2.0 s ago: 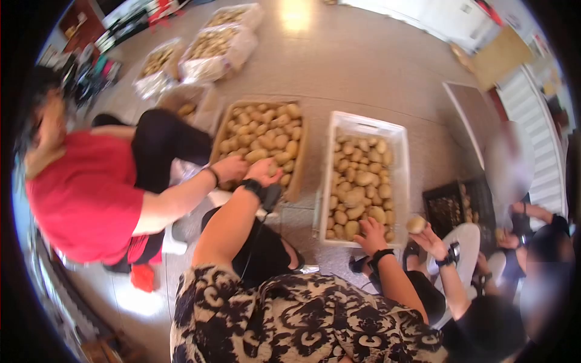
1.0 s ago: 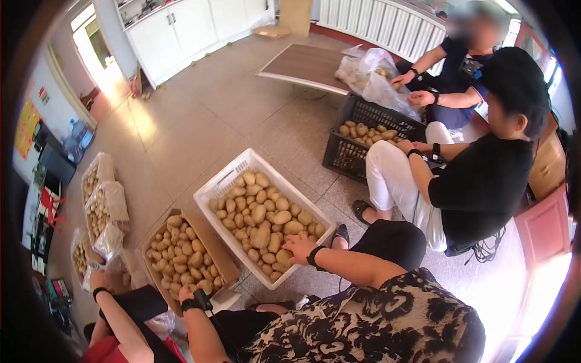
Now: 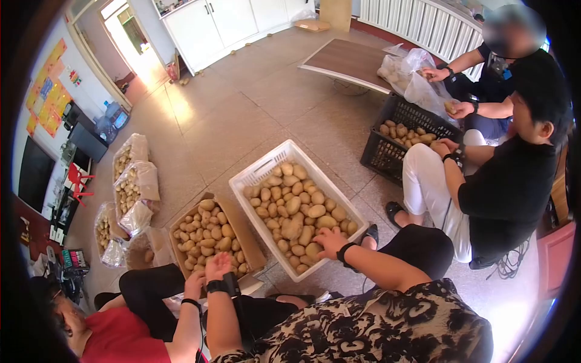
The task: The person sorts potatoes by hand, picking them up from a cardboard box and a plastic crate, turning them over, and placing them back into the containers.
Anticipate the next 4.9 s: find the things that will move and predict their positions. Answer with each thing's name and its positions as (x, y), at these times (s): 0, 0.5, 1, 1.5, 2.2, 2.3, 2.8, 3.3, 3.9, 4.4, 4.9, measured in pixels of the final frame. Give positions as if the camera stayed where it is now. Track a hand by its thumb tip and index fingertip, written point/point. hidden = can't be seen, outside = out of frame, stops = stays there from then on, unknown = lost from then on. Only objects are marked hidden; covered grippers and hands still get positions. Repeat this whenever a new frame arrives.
tan potato: (313, 250) (313, 250) (302, 237) (256, 254) (226, 265) (223, 266) (214, 270) (205, 273) hidden hidden hidden
left hand: (216, 256)/(219, 254) (284, 246)/(289, 244) (282, 246)/(289, 243) (248, 238)/(254, 239) (211, 263)/(213, 261) (211, 265)/(214, 262) (219, 270)/(218, 273) (214, 270)/(215, 268) (263, 243)/(269, 240) (274, 246)/(283, 242) (273, 245)/(283, 241)
right hand: (321, 255)/(316, 240) (326, 252)/(318, 236) (307, 242)/(302, 227) (297, 258)/(289, 243) (310, 261)/(304, 244) (311, 260)/(305, 244) (311, 259)/(306, 243) (312, 259)/(306, 244) (336, 231)/(332, 218) (339, 227)/(336, 220) (313, 241)/(307, 229)

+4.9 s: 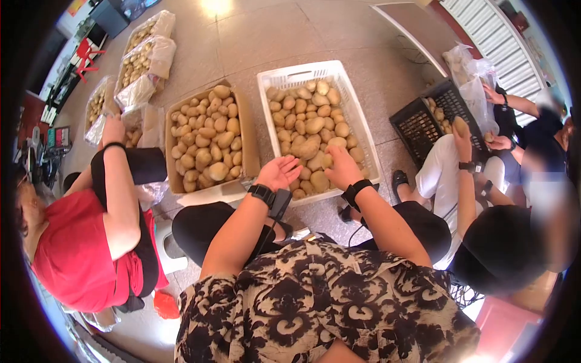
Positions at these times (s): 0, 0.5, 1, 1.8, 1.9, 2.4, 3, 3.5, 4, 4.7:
yellowish oval potato: (337, 144) (267, 161) (212, 148) (208, 142) stops
tan potato: hidden hidden (317, 180) (317, 180) (317, 180) (317, 180) (320, 172) (284, 171) (234, 161) hidden
left hand: (283, 157)/(293, 158) (265, 148)/(272, 155) (207, 141)/(216, 148) (200, 149)/(205, 148) (203, 148)/(209, 147) (264, 152)/(269, 151) (290, 161)/(295, 162) (283, 154)/(293, 159) (229, 151)/(235, 156) (204, 159)/(203, 158)
right hand: (331, 170)/(330, 154) (302, 179)/(302, 154) (316, 189)/(315, 171) unknown

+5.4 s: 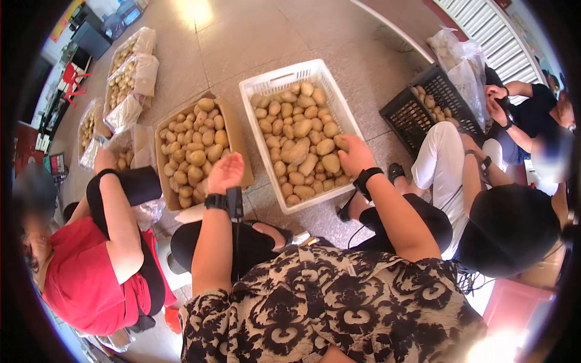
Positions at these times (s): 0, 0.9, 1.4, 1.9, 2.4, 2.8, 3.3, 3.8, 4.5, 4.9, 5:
tan potato: hidden hidden (341, 143) (317, 154) (265, 166) (236, 171) (216, 176) hidden hidden hidden hidden
left hand: (226, 157)/(231, 154) (271, 162)/(281, 160) (271, 161)/(281, 159) (272, 164)/(281, 162) (259, 153)/(268, 154) (225, 162)/(230, 163) (203, 171)/(208, 173) (203, 179)/(202, 183) (203, 187)/(199, 188) (261, 160)/(269, 158) (274, 163)/(282, 162)
right hand: (343, 150)/(346, 137) (342, 149)/(340, 140) (342, 153)/(342, 146) (313, 158)/(314, 143) (287, 182)/(286, 167) (307, 183)/(307, 169) (314, 183)/(313, 170) (319, 182)/(320, 169) (326, 175)/(327, 162) (334, 174)/(336, 159) (335, 175)/(336, 160)

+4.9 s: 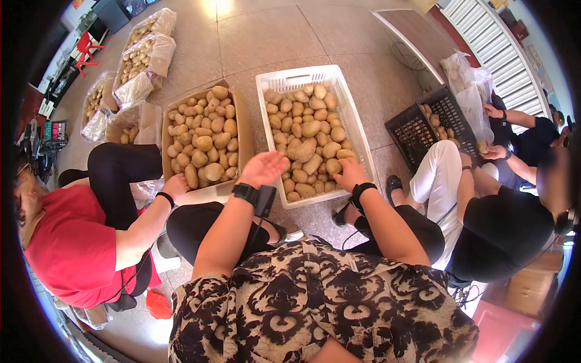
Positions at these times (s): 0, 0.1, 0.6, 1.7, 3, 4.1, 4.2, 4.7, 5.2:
tan potato: (334, 167) (334, 167) hidden (226, 158) (201, 158) hidden hidden hidden hidden
tan potato: hidden hidden hidden hidden hidden hidden hidden (316, 168) (283, 167)
left hand: (269, 152)/(277, 152) (281, 157)/(289, 158) (280, 159)/(290, 160) (219, 147)/(223, 148) (200, 160)/(202, 159) (279, 158)/(287, 158) (279, 158)/(287, 158) (279, 156)/(287, 158) (285, 150)/(290, 156)
right hand: (338, 176)/(341, 162) (339, 177)/(341, 163) (344, 181)/(347, 168) (319, 183)/(319, 170) (325, 188)/(325, 178) (345, 178)/(348, 171) (340, 181)/(346, 170) (316, 177)/(318, 161) (300, 178)/(299, 164)

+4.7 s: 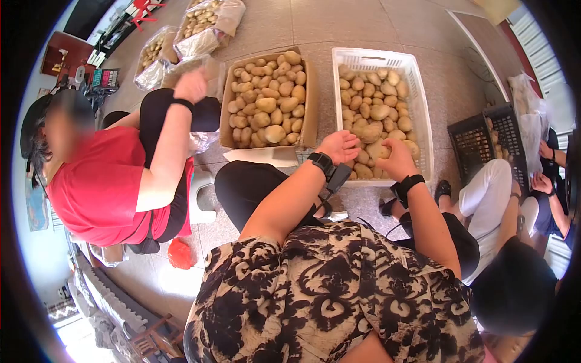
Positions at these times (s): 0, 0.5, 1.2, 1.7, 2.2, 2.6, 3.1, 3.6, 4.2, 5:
tan potato: (382, 152) (350, 143) (270, 113) (253, 114) (248, 114) hidden hidden hidden hidden hidden
left hand: (347, 131)/(353, 135) (355, 126)/(359, 134) (270, 99)/(275, 107) (248, 104)/(254, 111) (253, 110)/(248, 114) (252, 109)/(245, 120) (294, 108)/(298, 107) (350, 135)/(355, 134) stops
right hand: (380, 160)/(385, 145) (367, 157)/(369, 142) (388, 170)/(393, 158) (387, 172)/(391, 160) (387, 173)/(391, 161) (387, 173)/(389, 163) (388, 175)/(389, 164) (402, 155)/(404, 150) (397, 160)/(402, 145) (399, 173)/(404, 156)

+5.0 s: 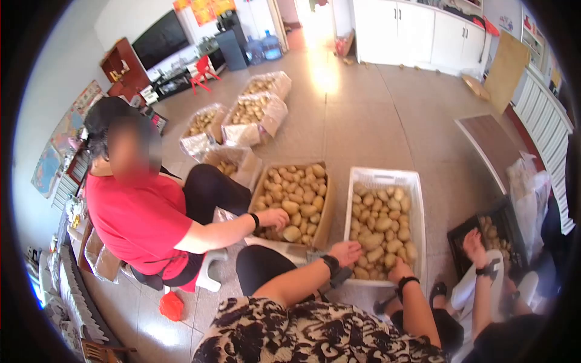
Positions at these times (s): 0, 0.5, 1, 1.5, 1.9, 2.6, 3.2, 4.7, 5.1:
tan potato: hidden (371, 258) (342, 245) (295, 218) stops
left hand: (353, 242)/(358, 243) (366, 248)/(369, 253) (347, 233)/(348, 234) (290, 215)/(294, 219) (288, 219)/(292, 219) (313, 218)/(318, 217) (296, 217)/(297, 217) (349, 240)/(355, 242) unknown
right hand: (391, 273)/(398, 260) (375, 264)/(377, 255) (373, 271)/(377, 262) (375, 273)/(378, 266) (375, 274)/(378, 265) (375, 275)/(378, 266) (375, 275)/(378, 266) (394, 262)/(403, 249) (398, 264)/(402, 254)

